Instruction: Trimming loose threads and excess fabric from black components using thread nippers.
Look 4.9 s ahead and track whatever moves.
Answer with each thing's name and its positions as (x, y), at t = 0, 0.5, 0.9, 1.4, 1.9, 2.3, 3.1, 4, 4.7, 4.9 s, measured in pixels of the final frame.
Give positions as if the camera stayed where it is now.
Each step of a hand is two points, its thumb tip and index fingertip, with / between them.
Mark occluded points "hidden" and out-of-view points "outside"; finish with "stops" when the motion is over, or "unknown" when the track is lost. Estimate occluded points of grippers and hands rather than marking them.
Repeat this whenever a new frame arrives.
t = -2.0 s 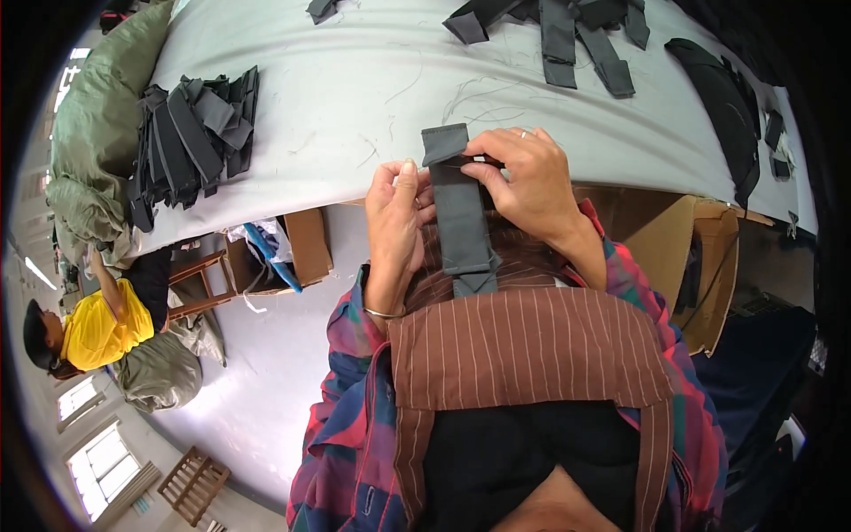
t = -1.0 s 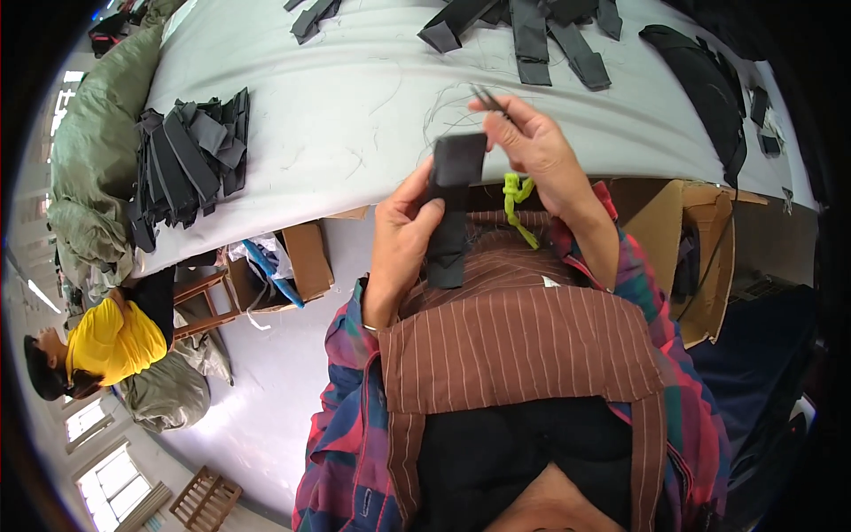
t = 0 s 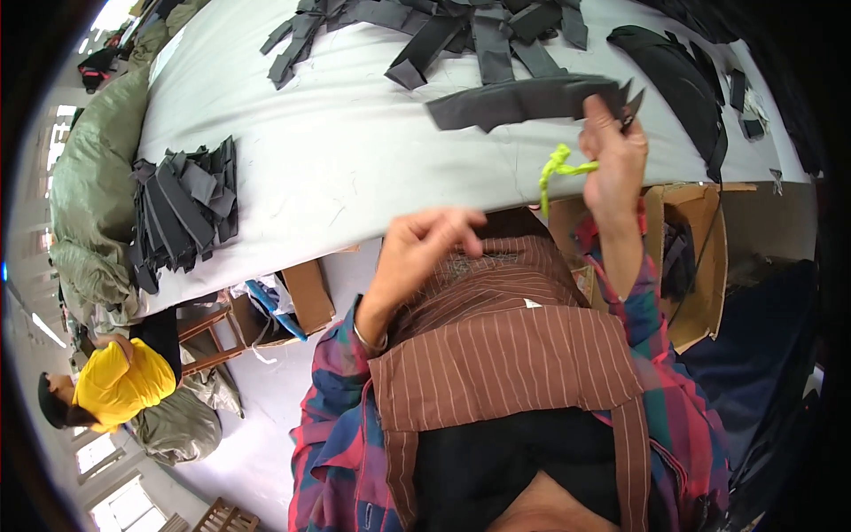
black fabric strap: (525, 102) (384, 176) (379, 185) (378, 182) (402, 195) (416, 186) (373, 204) (402, 203) (403, 212) (400, 213)
thread nippers with neon green cord: (629, 109) (465, 237) (439, 212) (432, 196) (455, 211) (467, 177) (419, 234) (425, 151) (417, 161) (413, 159)
left hand: (461, 222)/(475, 223) (369, 192)/(399, 161) (404, 247)/(393, 168) (418, 247)/(394, 175) (415, 216)/(403, 169) (416, 201)/(415, 169) (370, 220)/(361, 217) (387, 188)/(383, 164) stops
right hand: (588, 103)/(596, 111) (462, 231)/(447, 237) (410, 225)/(404, 201) (401, 218)/(409, 179) (433, 233)/(418, 195) (442, 210)/(433, 167) (424, 241)/(405, 218) (424, 164)/(414, 143) (423, 166)/(413, 153) (420, 166)/(411, 153)

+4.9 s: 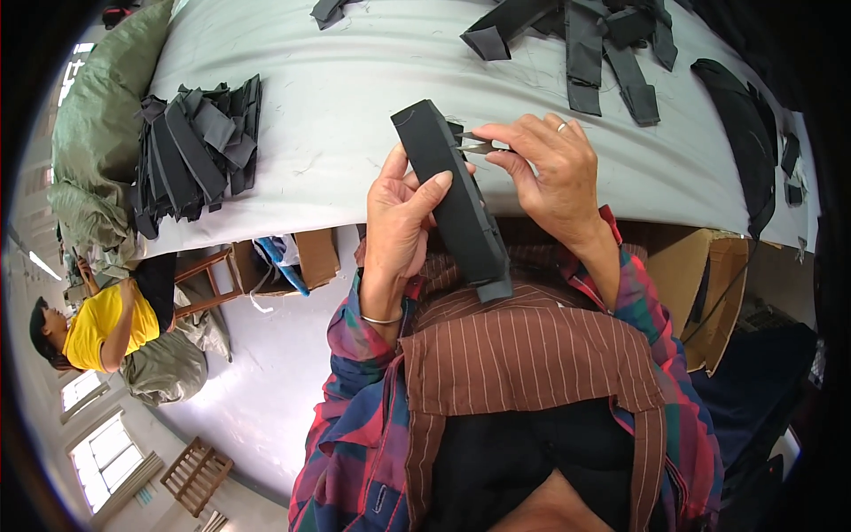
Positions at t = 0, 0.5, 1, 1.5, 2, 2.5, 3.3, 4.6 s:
black fabric strap: (455, 199) (452, 203) (451, 211) (434, 177) (392, 166) (398, 167) stops
thread nippers with neon green cord: (484, 144) (488, 145) (481, 159) (488, 165) (498, 200) (498, 199) (498, 193) (490, 199)
left hand: (451, 177)/(440, 137) (449, 182)/(439, 143) (433, 183)/(432, 144) (435, 194)/(409, 133) (424, 198)/(338, 131) (440, 203)/(335, 134) (445, 198)/(327, 138) (443, 201)/(325, 141)
right hand: (490, 153)/(484, 136) (491, 154)/(487, 139) (482, 167)/(481, 152) (485, 176)/(483, 158) (497, 203)/(497, 190) (500, 200)/(501, 195) (498, 195)/(501, 192) (496, 206)/(497, 197)

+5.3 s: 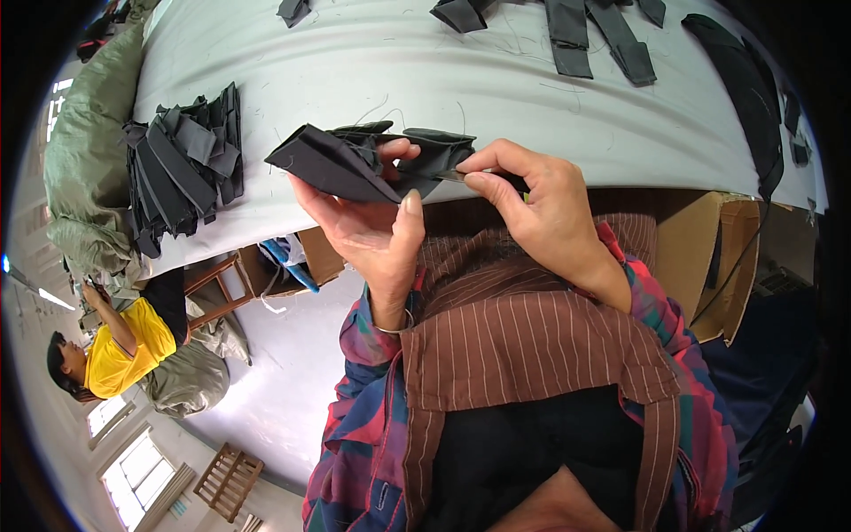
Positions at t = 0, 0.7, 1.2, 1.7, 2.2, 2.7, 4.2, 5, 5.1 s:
black fabric strap: (370, 162) (365, 167) (369, 161) (419, 178) (451, 202) (441, 201) (440, 191) (405, 173) (408, 172)
thread nippers with neon green cord: (472, 174) (448, 171) (436, 175) (461, 147) (447, 162) (474, 117) (514, 75) (448, 217) (448, 217)
left hand: (417, 192)/(291, 146) (421, 193)/(288, 153) (436, 189)/(308, 144) (412, 165)/(363, 113) (457, 178)/(423, 130) (450, 197)/(438, 141) (436, 208)/(440, 153) (395, 203)/(424, 188) (393, 201)/(425, 188)
right hand: (473, 178)/(472, 174) (458, 175)/(452, 161) (454, 177)/(449, 172) (472, 152)/(465, 129) (462, 164)/(464, 152) (482, 123)/(483, 111) (525, 97)/(491, 66) (451, 226)/(450, 208) (457, 222)/(447, 207)

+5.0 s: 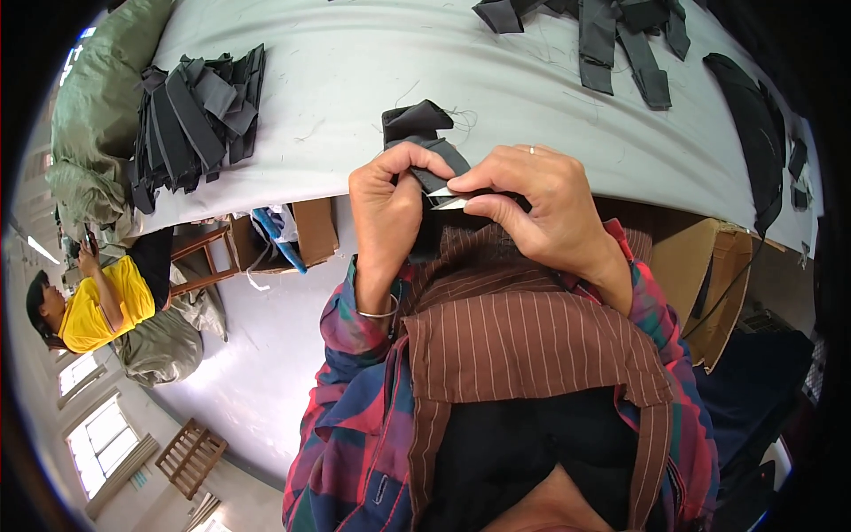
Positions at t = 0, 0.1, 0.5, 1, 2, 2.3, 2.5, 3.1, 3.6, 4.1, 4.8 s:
black fabric strap: (425, 153) (428, 153) (429, 153) (429, 154) (446, 174) (449, 177) (430, 184) (429, 185) (433, 185) (434, 198) (459, 194)
thread nippers with neon green cord: (465, 198) (465, 198) (470, 196) (469, 189) (462, 186) (463, 187) (488, 171) (483, 185) (484, 186) (506, 153) (514, 173)
left hand: (409, 181)/(442, 170) (408, 180)/(442, 171) (409, 176)/(442, 168) (409, 173)/(441, 165) (464, 199)/(452, 137) (463, 203)/(455, 144) (428, 203)/(434, 146) (421, 206)/(433, 154) (425, 204)/(438, 154) (351, 153)/(407, 139) (383, 175)/(469, 185)
right hand: (467, 207)/(469, 190) (473, 205)/(467, 188) (475, 203)/(475, 188) (477, 197)/(487, 184) (472, 186)/(477, 181) (472, 188)/(477, 183) (494, 171)/(493, 165) (495, 187)/(494, 180) (493, 187)/(496, 180) (487, 167)/(490, 143) (494, 181)/(490, 165)

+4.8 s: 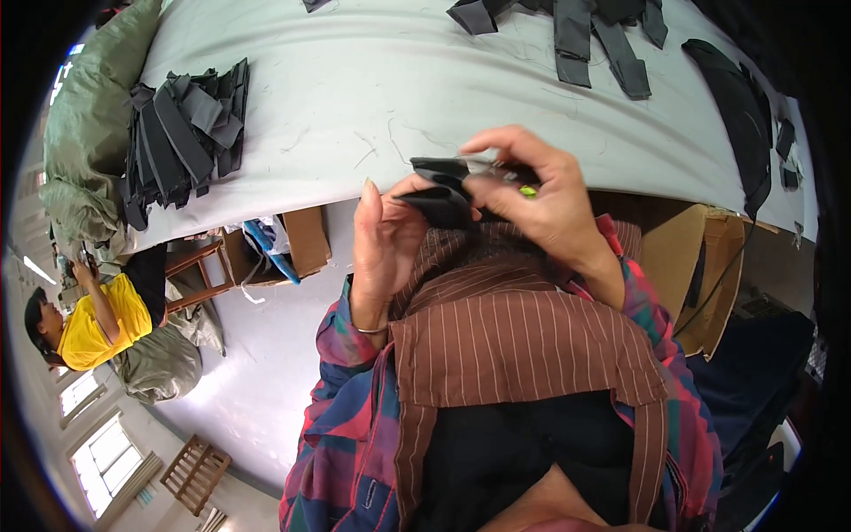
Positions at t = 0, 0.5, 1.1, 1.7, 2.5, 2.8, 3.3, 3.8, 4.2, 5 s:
black fabric strap: (441, 194) (476, 197) (461, 197) (463, 208) (431, 204) (430, 205) (432, 206) (435, 203) (439, 202) (429, 210)
thread nippers with neon green cord: (495, 170) (531, 130) (491, 197) (496, 176) (496, 176) (488, 185) (486, 186) (496, 183) (452, 185) (493, 176)
left hand: (365, 179)/(451, 185) (455, 197)/(459, 187) (444, 170)/(461, 181) (447, 187)/(452, 200) (412, 173)/(429, 189) (412, 173)/(427, 188) (413, 172)/(427, 186) (417, 170)/(433, 182) (421, 170)/(431, 188) (404, 173)/(422, 178)
right hand: (476, 179)/(471, 164) (509, 134)/(503, 135) (495, 201)/(476, 185) (500, 184)/(498, 163) (507, 190)/(502, 170) (508, 195)/(499, 179) (506, 196)/(497, 181) (498, 200)/(499, 175) (475, 196)/(465, 175) (503, 187)/(503, 174)

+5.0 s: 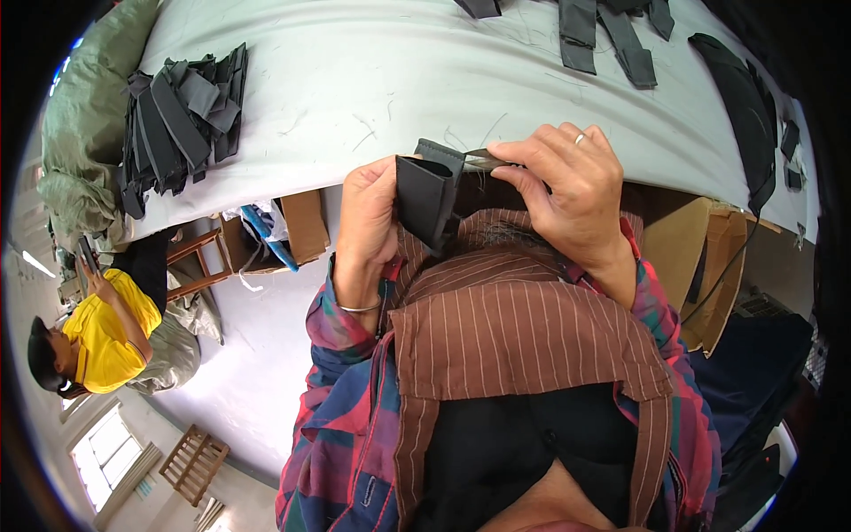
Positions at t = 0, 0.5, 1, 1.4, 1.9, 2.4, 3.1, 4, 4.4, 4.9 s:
black fabric strap: (428, 194) (428, 195) (428, 196) (429, 197) (427, 197) (427, 125) (428, 121) (430, 130) (439, 131) (436, 138)
thread nippers with neon green cord: (495, 160) (484, 167) (493, 171) (487, 167) (480, 165) (519, 153) (496, 153) (471, 165) (461, 172) (482, 136)
left hand: (403, 156)/(421, 161) (401, 160)/(423, 166) (405, 159)/(422, 167) (405, 159)/(422, 169) (400, 163)/(419, 166) (424, 169)/(400, 150) (437, 160)/(407, 157) (438, 163)/(410, 150) (449, 163)/(415, 148) (435, 173)/(407, 143)
right hand: (505, 171)/(505, 157) (500, 176)/(503, 162) (503, 180)/(501, 161) (496, 177)/(503, 163) (497, 173)/(504, 166) (514, 161)/(507, 142) (491, 155)/(483, 153) (472, 175)/(477, 162) (459, 181)/(469, 170) (459, 159)/(459, 150)

